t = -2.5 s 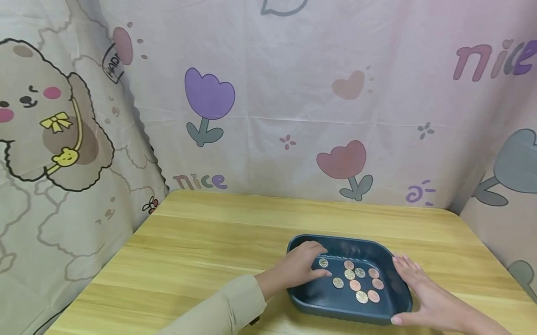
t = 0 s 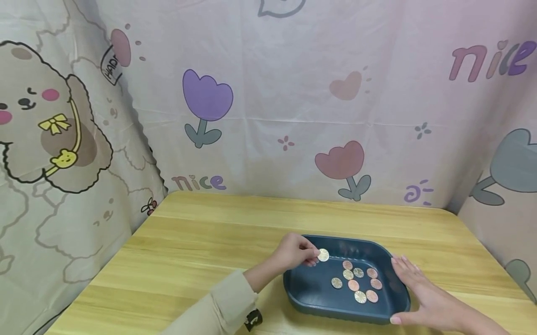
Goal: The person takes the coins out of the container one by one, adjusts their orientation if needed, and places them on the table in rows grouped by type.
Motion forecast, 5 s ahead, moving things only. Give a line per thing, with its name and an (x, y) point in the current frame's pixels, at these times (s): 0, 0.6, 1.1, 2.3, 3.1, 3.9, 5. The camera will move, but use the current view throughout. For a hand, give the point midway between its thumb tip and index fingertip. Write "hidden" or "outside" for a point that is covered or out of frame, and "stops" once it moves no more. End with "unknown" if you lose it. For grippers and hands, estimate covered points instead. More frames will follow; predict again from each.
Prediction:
small gold coin: (323, 255) (287, 246) (267, 247) (268, 260) stops
left hand: (315, 258) (279, 248) (258, 251) (253, 261) (289, 247) (332, 266) (333, 290)

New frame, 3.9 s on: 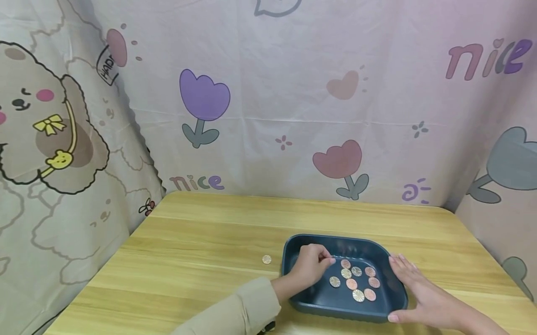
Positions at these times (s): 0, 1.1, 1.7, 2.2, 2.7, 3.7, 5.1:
small silver coin: (335, 282) (334, 282) (334, 280) (335, 266) (323, 263) (270, 252) (252, 258)
left hand: (329, 266) (331, 289) (328, 281) (328, 267) (316, 264) (262, 253) (239, 261)

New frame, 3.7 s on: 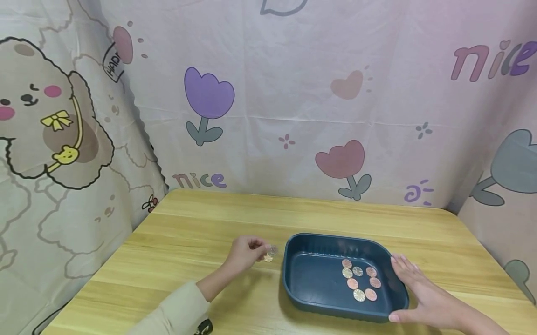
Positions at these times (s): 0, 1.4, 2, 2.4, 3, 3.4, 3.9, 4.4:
small silver coin: (272, 250) (254, 256) stops
left hand: (264, 251) (241, 258) (255, 248) (276, 250) (318, 263) (339, 271) (349, 283) (350, 284)

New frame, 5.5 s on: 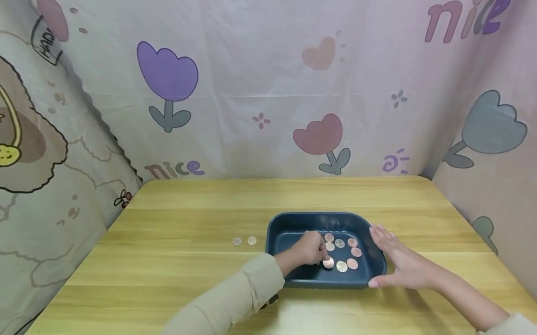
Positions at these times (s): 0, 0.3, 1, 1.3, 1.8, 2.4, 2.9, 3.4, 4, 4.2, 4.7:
copper coin: (328, 262) (327, 254) (296, 232) (260, 230) (246, 252) (251, 258) stops
left hand: (322, 262) (320, 253) (288, 234) (252, 231) (233, 256) (238, 261) (237, 259) (257, 233) (291, 238) (306, 241) (340, 254)

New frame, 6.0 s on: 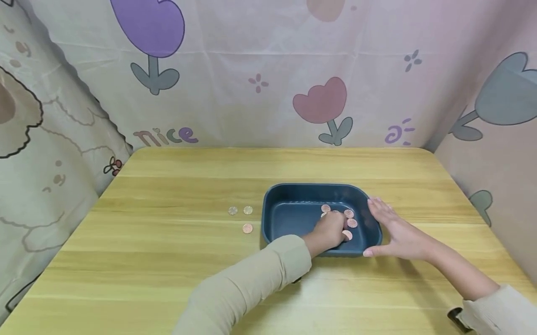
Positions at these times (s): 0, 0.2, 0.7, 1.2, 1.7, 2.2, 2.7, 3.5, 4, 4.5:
copper coin: (347, 235) (347, 236) (347, 234) (344, 231) (341, 225) (305, 212) (269, 213) (231, 225) stops
left hand: (342, 239) (343, 243) (343, 236) (340, 231) (332, 225) (297, 214) (260, 214) (220, 228) stops

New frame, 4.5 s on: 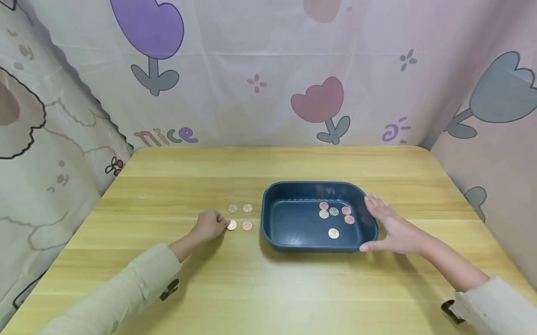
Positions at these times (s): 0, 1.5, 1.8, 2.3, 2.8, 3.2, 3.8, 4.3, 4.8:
left hand: (220, 230) (220, 230) (233, 218) (272, 207) (302, 204) (316, 204) (322, 213) stops

